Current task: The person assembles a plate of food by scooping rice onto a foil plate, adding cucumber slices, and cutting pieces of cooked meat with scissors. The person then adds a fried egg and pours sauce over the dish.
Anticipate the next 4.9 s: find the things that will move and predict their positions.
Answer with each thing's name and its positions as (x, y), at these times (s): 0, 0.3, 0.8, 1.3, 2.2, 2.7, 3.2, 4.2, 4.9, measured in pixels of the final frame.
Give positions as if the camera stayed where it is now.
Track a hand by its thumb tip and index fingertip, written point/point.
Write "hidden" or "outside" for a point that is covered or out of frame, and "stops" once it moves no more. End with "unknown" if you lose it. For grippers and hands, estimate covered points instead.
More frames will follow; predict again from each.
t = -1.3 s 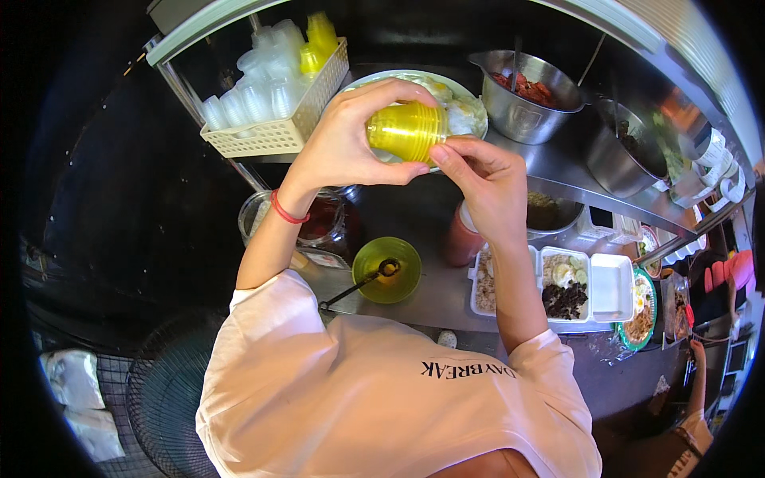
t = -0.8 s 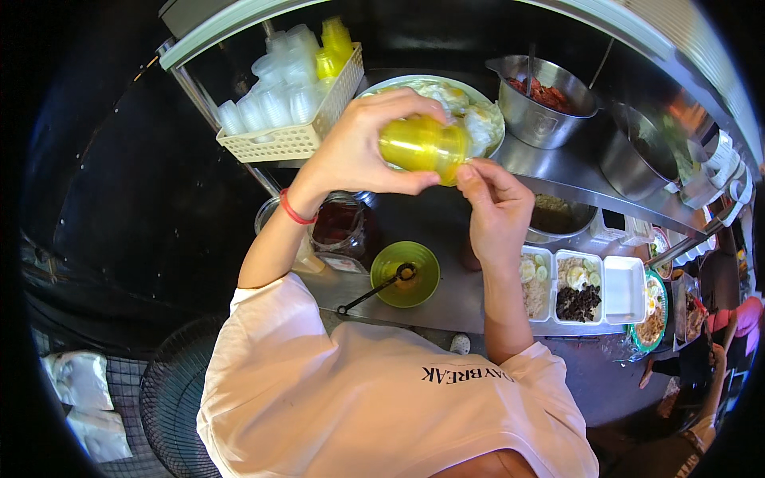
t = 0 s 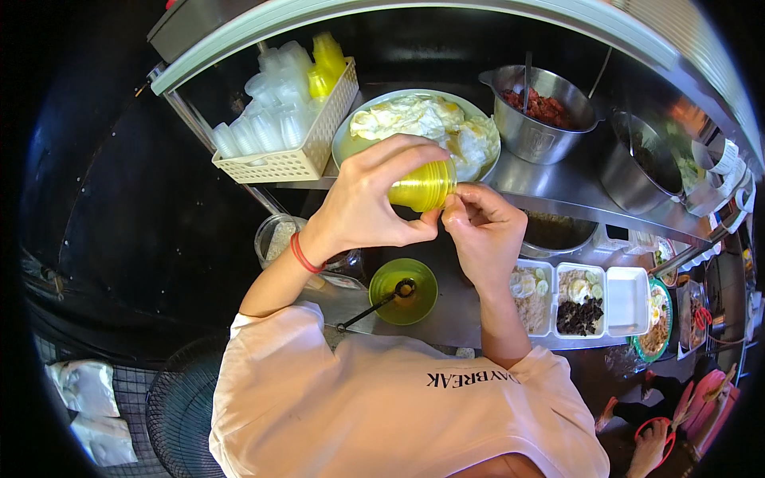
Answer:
stack of yellow plastic cups: (418, 185) (399, 181) (325, 71) (316, 75) stops
single yellow plastic cup: (443, 182) (433, 176) (461, 192) (414, 186) (252, 134) (241, 161) (314, 203) (428, 282) (432, 273)
large squeeze bottle of dark sauce: hidden hidden hidden outside outside outside outside (579, 222) (593, 212)
left hand: (430, 208)/(442, 159) (414, 198)/(424, 148) (315, 78)/(325, 47) (423, 213)/(431, 126) (279, 134)/(257, 84) (260, 159)/(234, 124) (324, 210)/(297, 150) (443, 297)/(433, 254) (447, 288)/(436, 243)
right hand: (443, 203)/(445, 193) (439, 204)/(445, 194) (473, 214)/(477, 207) (451, 222)/(457, 212) (281, 136)/(253, 125) unknown

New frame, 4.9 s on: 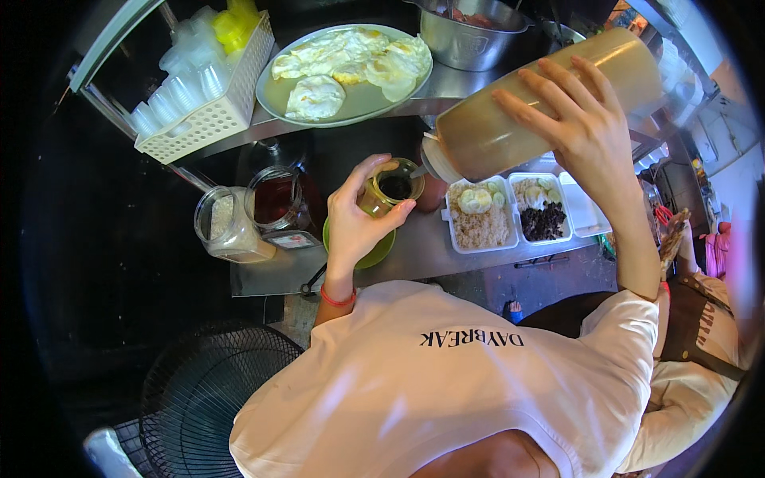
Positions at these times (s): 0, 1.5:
single yellow plastic cup: (390, 189) (271, 145)
large squeeze bottle of dark sauce: (540, 105) outside
left hand: (410, 202)/(387, 156) (276, 162)/(262, 91)

